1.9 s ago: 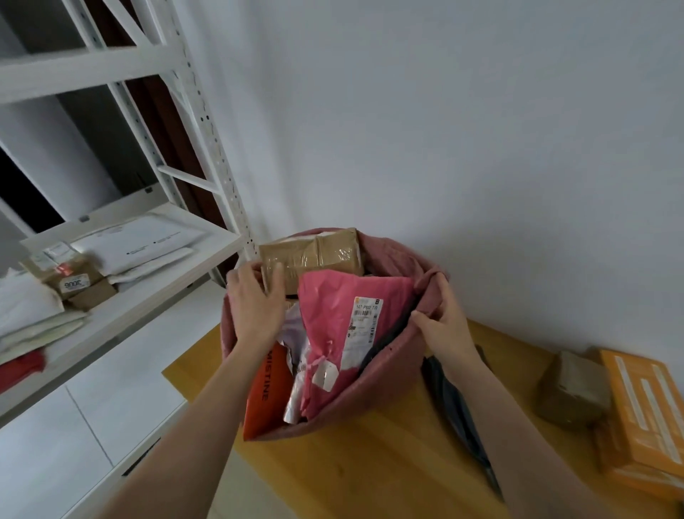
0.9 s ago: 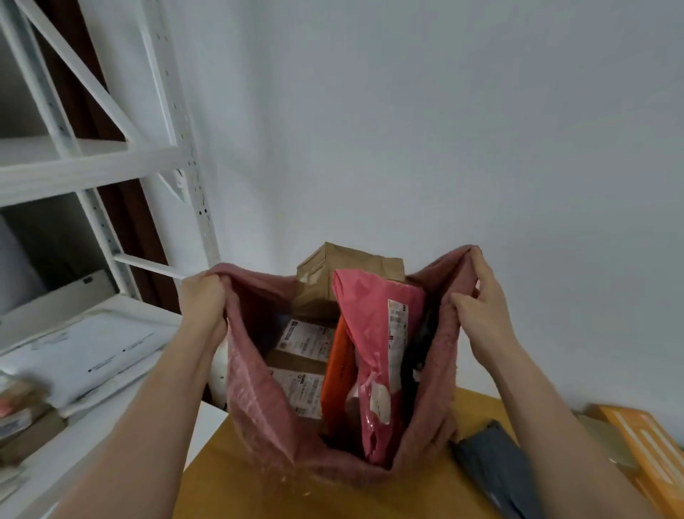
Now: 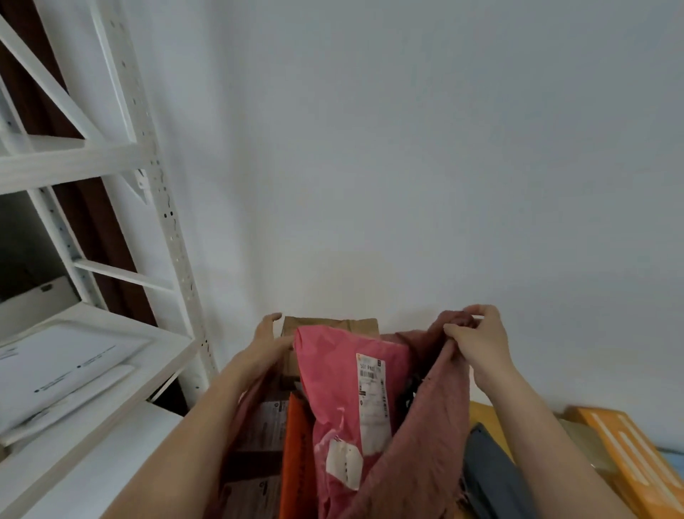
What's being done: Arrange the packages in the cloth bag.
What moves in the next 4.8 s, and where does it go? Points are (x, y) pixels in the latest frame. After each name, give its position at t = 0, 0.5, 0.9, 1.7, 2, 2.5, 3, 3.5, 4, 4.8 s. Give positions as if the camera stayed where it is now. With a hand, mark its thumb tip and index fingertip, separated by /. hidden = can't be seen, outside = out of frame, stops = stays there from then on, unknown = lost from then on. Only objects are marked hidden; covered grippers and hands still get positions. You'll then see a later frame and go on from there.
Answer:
reddish woven cloth bag: (374, 444) (368, 445) (352, 438) (359, 428) (360, 421) (367, 422) (322, 392) (327, 410) (316, 432) (344, 416)
left hand: (302, 340)/(282, 317) (305, 368)/(296, 321) (301, 328)/(300, 337) (309, 359)/(310, 346) (307, 411)/(296, 353) (283, 372)/(279, 360) (194, 294)/(208, 285) (245, 333)/(243, 324) (244, 396)/(197, 375) outside
right hand: (448, 328)/(461, 309) (460, 316)/(454, 311) (441, 308)/(427, 288) (461, 309)/(434, 293) (469, 309)/(453, 273) (472, 302)/(464, 273) (465, 282)/(464, 245) (437, 317)/(452, 269) (405, 328)/(456, 286) (367, 506)/(397, 497)

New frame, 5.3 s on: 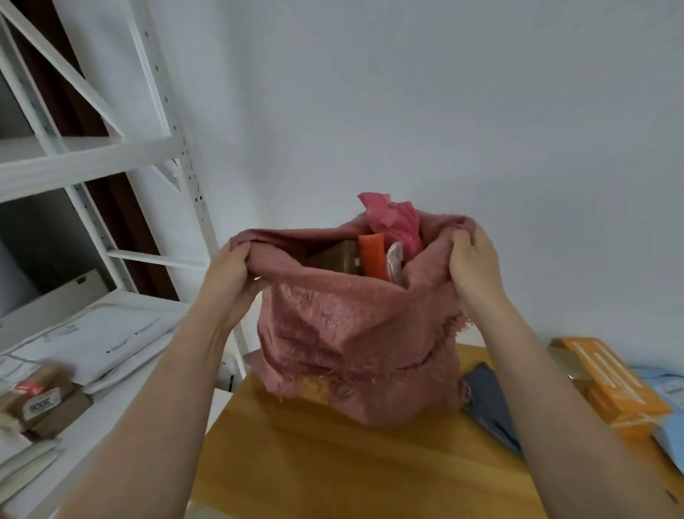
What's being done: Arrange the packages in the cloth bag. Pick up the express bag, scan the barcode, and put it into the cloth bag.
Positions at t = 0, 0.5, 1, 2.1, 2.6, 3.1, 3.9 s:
reddish woven cloth bag: (358, 321) (354, 362) (357, 374) (343, 362) stops
dark gray express bag: (489, 407) (489, 407) (489, 407) (489, 407) (489, 407) (502, 414) (509, 451)
left hand: (244, 246)/(259, 238) (256, 290)/(269, 309) (281, 332)/(234, 332) (556, 415)/(551, 403) (526, 425)/(503, 426) (516, 419)/(502, 429) (553, 489)/(548, 491)
right hand: (459, 233)/(441, 223) (454, 273)/(446, 291) (444, 323)/(455, 339) (638, 456)/(644, 460) (568, 455)/(577, 444) (545, 423)/(547, 436) (623, 460)/(624, 448)

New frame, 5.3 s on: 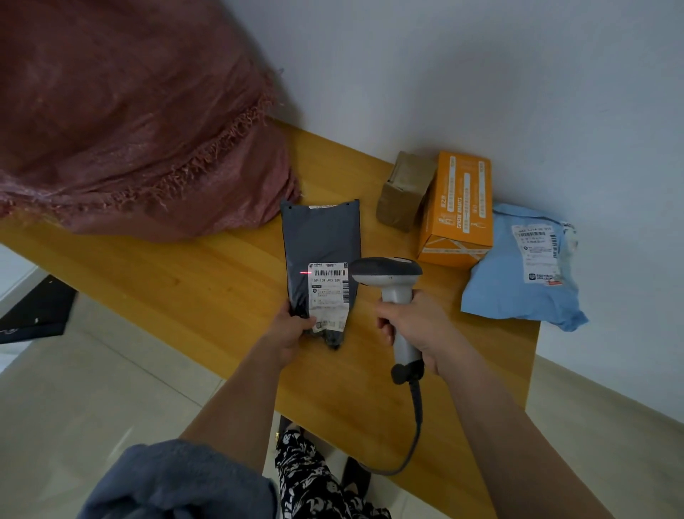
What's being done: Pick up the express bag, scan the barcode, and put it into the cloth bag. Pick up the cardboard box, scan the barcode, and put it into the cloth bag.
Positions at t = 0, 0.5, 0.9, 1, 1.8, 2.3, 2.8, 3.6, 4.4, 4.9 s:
dark gray express bag: (323, 265) (322, 267) (320, 257) (322, 242) outside outside outside outside stops
handheld barcode scanner: (398, 305) (404, 305) (447, 296) (467, 285) hidden hidden hidden outside (549, 177) (552, 161)
small brown cardboard box: (406, 190) (406, 190) (406, 190) (406, 190) (406, 190) (406, 190) (406, 190) (406, 190) (412, 180) (388, 200)
left hand: (316, 321)/(307, 299) (316, 322)/(308, 300) (315, 312)/(309, 286) (315, 299)/(309, 271) (229, 26)/outside outside outside outside (430, 188)/(397, 161) (400, 183)/(353, 173)
right hand: (372, 316)/(374, 321) (380, 316)/(384, 322) (411, 306)/(421, 312) (422, 291)/(434, 301) unknown

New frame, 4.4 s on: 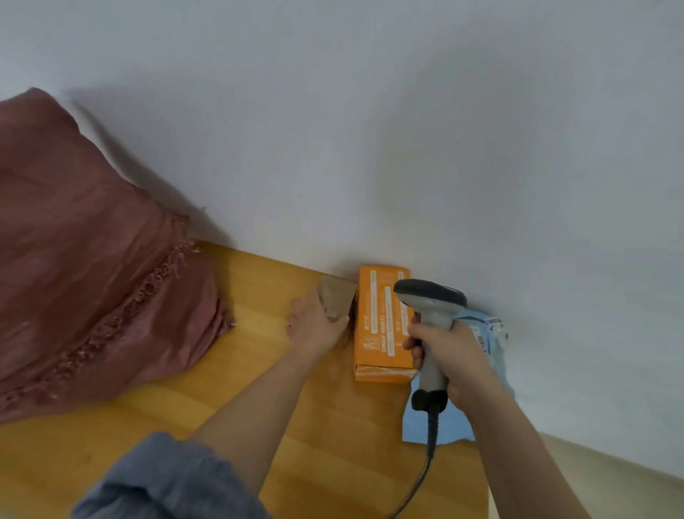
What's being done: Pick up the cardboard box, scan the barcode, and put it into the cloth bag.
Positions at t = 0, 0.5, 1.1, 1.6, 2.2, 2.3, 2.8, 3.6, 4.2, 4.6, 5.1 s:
handheld barcode scanner: (432, 332) (422, 327) (233, 302) outside hidden hidden hidden hidden hidden hidden outside
small brown cardboard box: (336, 302) (314, 326) (149, 230) outside outside outside outside outside outside outside outside
left hand: (348, 315)/(316, 289) (317, 317)/(274, 307) (87, 288)/(120, 255) outside outside outside outside outside outside outside outside
right hand: (407, 332)/(406, 330) (397, 322)/(397, 324) (183, 306)/(180, 292) unknown

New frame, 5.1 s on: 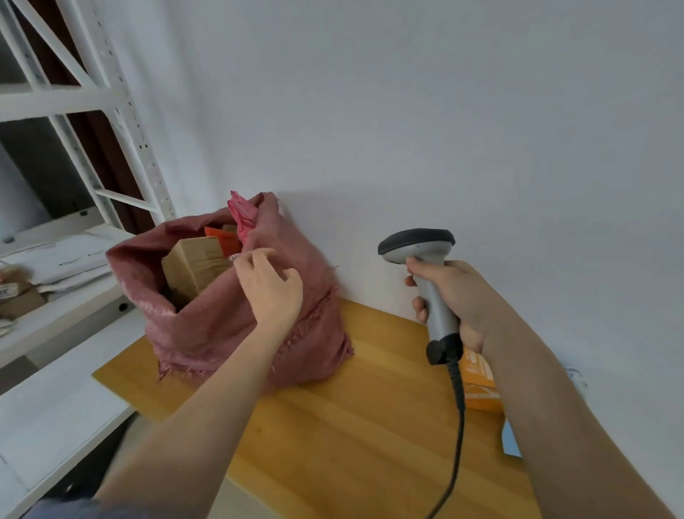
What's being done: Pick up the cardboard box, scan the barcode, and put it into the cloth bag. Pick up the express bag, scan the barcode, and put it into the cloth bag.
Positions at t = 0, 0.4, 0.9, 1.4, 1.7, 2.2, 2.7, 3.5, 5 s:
handheld barcode scanner: (430, 284) (568, 314) (591, 376) (555, 373) (551, 378) (557, 374) (511, 328) (451, 289) (485, 275)
orange printed cardboard box: (479, 382) (479, 382) (492, 350) (470, 364) (455, 365) (438, 377) (422, 319) (370, 276) (261, 230)
left hand: (285, 273)/(277, 254) (449, 312)/(447, 297) (514, 399)/(510, 372) (495, 418)/(484, 391) (484, 398)/(457, 380) (452, 385)/(427, 390) (408, 341)/(409, 337) (380, 304)/(366, 292) (277, 275)/(211, 257)
right hand: (400, 259)/(403, 274) (545, 290)/(542, 303) (569, 355)/(567, 366) (533, 355)/(536, 364) (530, 361)/(530, 372) (534, 356)/(536, 366) (486, 320)/(496, 319) (416, 287)/(425, 275) (443, 242)/(441, 265)

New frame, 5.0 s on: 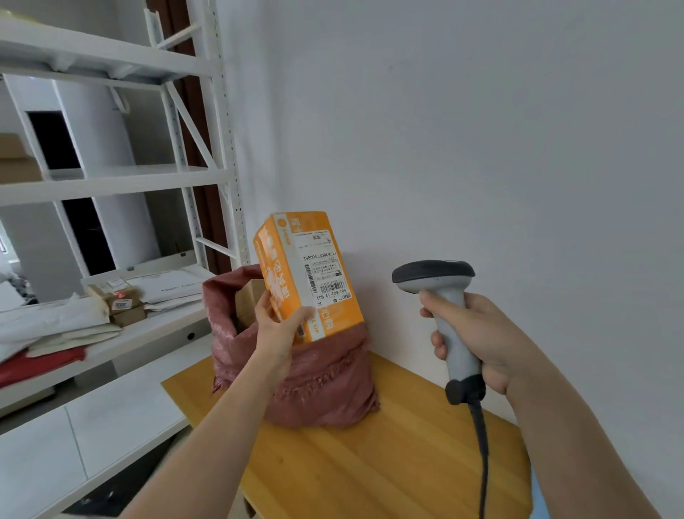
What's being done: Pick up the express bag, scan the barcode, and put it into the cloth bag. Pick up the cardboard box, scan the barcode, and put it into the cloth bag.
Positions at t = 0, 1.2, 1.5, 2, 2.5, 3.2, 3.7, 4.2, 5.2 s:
reddish woven cloth bag: (305, 364) (288, 356) (285, 355) (294, 351) (300, 347) (277, 347) stops
handheld barcode scanner: (447, 318) (327, 284) (312, 280) (345, 269) (356, 283) (449, 329) (568, 445) (545, 491) (518, 470)
orange printed cardboard box: (308, 276) (248, 240) (263, 248) (303, 273) (321, 286) (323, 280) (323, 280) hidden hidden
light blue express bag: (538, 498) (538, 498) (538, 498) (538, 498) (538, 498) (538, 498) (538, 498) (577, 488) (486, 461)
left hand: (312, 308)/(271, 290) (261, 262)/(222, 246) (264, 267)/(236, 249) (284, 272)/(280, 270) (308, 297)/(316, 300) (384, 279)/(393, 277) (489, 415)/(493, 418) (457, 451)/(459, 456) (461, 456)/(428, 457)
right hand: (416, 291)/(419, 308) (312, 277)/(315, 273) (297, 275)/(302, 274) (335, 265)/(335, 258) (345, 277)/(348, 269) (432, 322)/(435, 317) (548, 434)/(549, 433) (523, 476)/(524, 477) (500, 472)/(496, 457)

